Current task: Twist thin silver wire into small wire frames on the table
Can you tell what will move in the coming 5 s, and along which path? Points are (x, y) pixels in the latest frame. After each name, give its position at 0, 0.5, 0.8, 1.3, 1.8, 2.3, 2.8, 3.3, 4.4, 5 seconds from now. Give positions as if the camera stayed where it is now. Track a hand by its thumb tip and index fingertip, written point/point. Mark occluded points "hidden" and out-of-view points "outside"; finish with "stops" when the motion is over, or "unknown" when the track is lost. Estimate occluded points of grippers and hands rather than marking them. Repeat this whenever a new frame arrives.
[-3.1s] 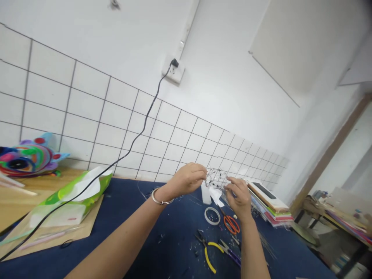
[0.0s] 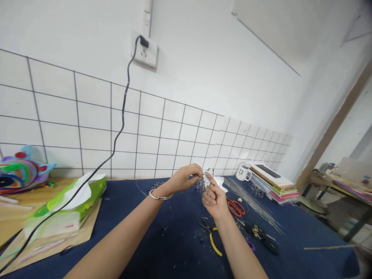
left hand: (198, 177)/(203, 178) (189, 173)/(195, 174) (187, 174)/(192, 174) (192, 173)/(194, 172) (195, 174)/(195, 173) (195, 177)/(194, 178) (199, 181)/(198, 182) (199, 181)/(197, 182) (196, 177)/(195, 176) (198, 177)/(197, 177)
right hand: (211, 186)/(208, 175) (207, 186)/(207, 185) (212, 185)/(212, 185) (214, 186)/(217, 174) (213, 185)/(214, 184) (216, 186)/(217, 185) (214, 187)/(215, 186) (213, 187)/(214, 186) (218, 185)/(219, 184) (219, 185)/(220, 184)

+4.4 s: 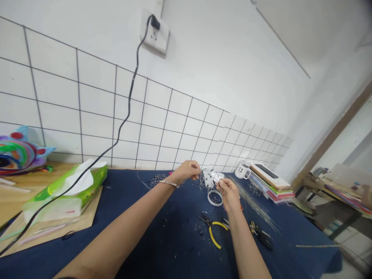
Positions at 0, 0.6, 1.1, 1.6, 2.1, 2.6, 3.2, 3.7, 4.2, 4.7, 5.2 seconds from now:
small silver wire frame: (209, 178) (210, 179) (212, 181) (212, 184) (217, 178) (213, 164) (210, 166) (211, 174) (212, 177) (218, 170) (200, 189)
left hand: (201, 172)/(199, 172) (203, 173)/(201, 173) (207, 177)/(205, 177) (209, 180)/(207, 179) (210, 182)/(208, 182) (206, 172)/(206, 171) (208, 173)/(207, 172) (211, 178)/(209, 175) (211, 180)/(210, 177) (208, 176)/(209, 174) (198, 179)/(201, 176)
right hand: (223, 182)/(223, 181) (223, 182)/(224, 181) (220, 183)/(221, 182) (220, 183)/(221, 182) (227, 170)/(228, 170) (214, 152)/(216, 152) (209, 158)/(211, 159) (211, 164)/(214, 165) (213, 168)/(215, 169) (225, 160)/(228, 162) (215, 198)/(214, 199)

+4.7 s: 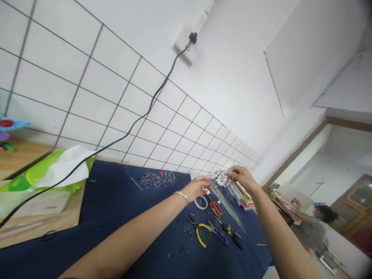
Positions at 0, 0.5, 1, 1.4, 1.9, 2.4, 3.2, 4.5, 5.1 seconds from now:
small silver wire frame: (220, 180) (201, 194) (208, 202) (215, 205) (220, 208) (223, 209) (218, 208) (190, 212) (188, 207)
left hand: (212, 184)/(210, 182) (201, 185)/(203, 182) (215, 192)/(216, 190) (218, 194)/(217, 190) (225, 198)/(223, 194) (225, 198)/(224, 196) (217, 199)/(213, 196) (198, 205)/(199, 200) (178, 206)/(177, 203)
right hand: (229, 173)/(230, 175) (211, 203)/(209, 204) (216, 208)/(211, 210) (225, 211)/(220, 212) (228, 214)/(222, 213) (231, 217)/(224, 218) (224, 217)/(221, 216) (208, 214)/(204, 215) (204, 202)/(200, 196)

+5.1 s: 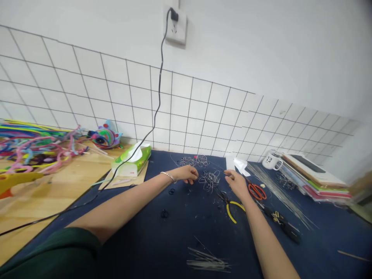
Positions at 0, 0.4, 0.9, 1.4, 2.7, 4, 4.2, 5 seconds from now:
small silver wire frame: (210, 181) (209, 179) (212, 175) (210, 172) (218, 177) (218, 175) (219, 171) (229, 152)
left hand: (198, 179)/(199, 177) (206, 175)/(206, 171) (210, 167)/(209, 165) (205, 163)/(204, 162) (214, 183)/(217, 174) (209, 169)/(211, 169) (208, 164)/(210, 164) (205, 159)/(212, 155)
right hand: (228, 178)/(224, 173) (216, 180)/(212, 172) (218, 178)/(218, 175) (224, 178)/(222, 177) (227, 176)/(225, 176) (230, 173)/(229, 176) (234, 170)/(232, 172) (237, 142)/(241, 143)

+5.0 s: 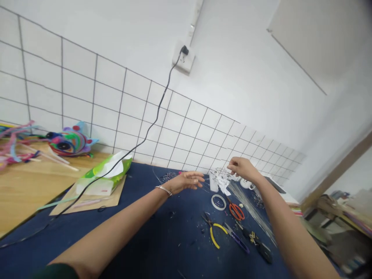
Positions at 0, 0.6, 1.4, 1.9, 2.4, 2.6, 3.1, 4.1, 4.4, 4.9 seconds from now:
small silver wire frame: (220, 176) (205, 171) (205, 180) (204, 178) (210, 189) (210, 193) (200, 194) (202, 192) (198, 206) (199, 195)
left hand: (198, 182)/(203, 176) (190, 169)/(200, 172) (195, 174)/(201, 170) (195, 175)/(198, 169) (202, 192)/(206, 189) (204, 193)/(210, 188) (197, 186)/(202, 185) (203, 186)/(205, 185) (197, 204)/(198, 204) (197, 194)/(197, 191)
right hand: (228, 168)/(231, 169) (213, 164)/(214, 165) (209, 176)/(211, 173) (214, 175)/(215, 176) (214, 184)/(215, 183) (216, 187)/(216, 184) (216, 192)/(214, 193) (210, 208)/(209, 205) (213, 208)/(212, 207) (208, 211)/(207, 210)

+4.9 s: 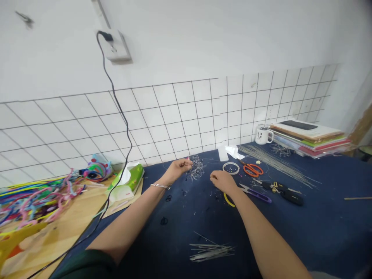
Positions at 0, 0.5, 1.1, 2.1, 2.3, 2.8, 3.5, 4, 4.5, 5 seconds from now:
small silver wire frame: (196, 168) (203, 170) (202, 174) (204, 168) (201, 169) (198, 173) (197, 169) (200, 173) stops
left hand: (192, 168)/(194, 165) (199, 171)/(201, 164) (195, 174)/(202, 166) (191, 171)/(189, 169) (191, 172)/(192, 165) (191, 174)/(190, 174) (187, 167)/(187, 167) (191, 172)/(191, 171) (191, 170)/(189, 168) (192, 170)/(193, 170)
right hand: (212, 179)/(211, 178) (206, 172)/(208, 168) (206, 172)/(208, 171) (212, 166)/(213, 164) (210, 167)/(212, 165) (207, 169)/(209, 167) (210, 165)/(213, 169) (209, 168)/(214, 172) (204, 170)/(213, 170) (203, 168)/(210, 172)

